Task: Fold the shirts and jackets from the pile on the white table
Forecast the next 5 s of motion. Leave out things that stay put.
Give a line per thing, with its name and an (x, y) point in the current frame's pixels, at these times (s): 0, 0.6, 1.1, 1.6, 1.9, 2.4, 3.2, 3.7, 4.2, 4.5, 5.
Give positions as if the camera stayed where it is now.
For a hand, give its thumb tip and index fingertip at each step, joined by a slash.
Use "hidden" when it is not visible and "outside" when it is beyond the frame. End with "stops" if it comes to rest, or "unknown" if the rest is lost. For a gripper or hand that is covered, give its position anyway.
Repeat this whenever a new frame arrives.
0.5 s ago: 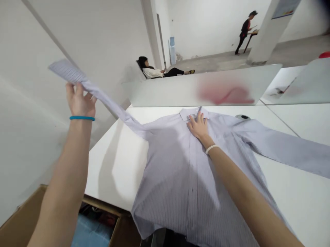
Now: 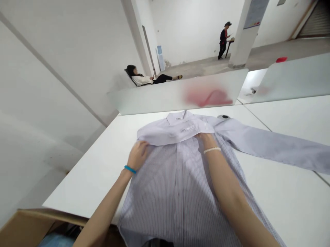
lavender striped long-sleeve shirt: (179, 172) (179, 172) (177, 168) (178, 170) (178, 169) (178, 169) (179, 170) (177, 168) (173, 162) (177, 160) (180, 162)
left hand: (148, 146)/(149, 143) (142, 137)/(139, 138) (137, 135)/(135, 132) (150, 140)/(146, 133) (147, 138)/(146, 135) (141, 132)/(142, 132) (139, 127)/(138, 130) (148, 142)/(145, 135) (146, 142)/(142, 135) (145, 140)/(146, 132) (171, 164)/(165, 152)

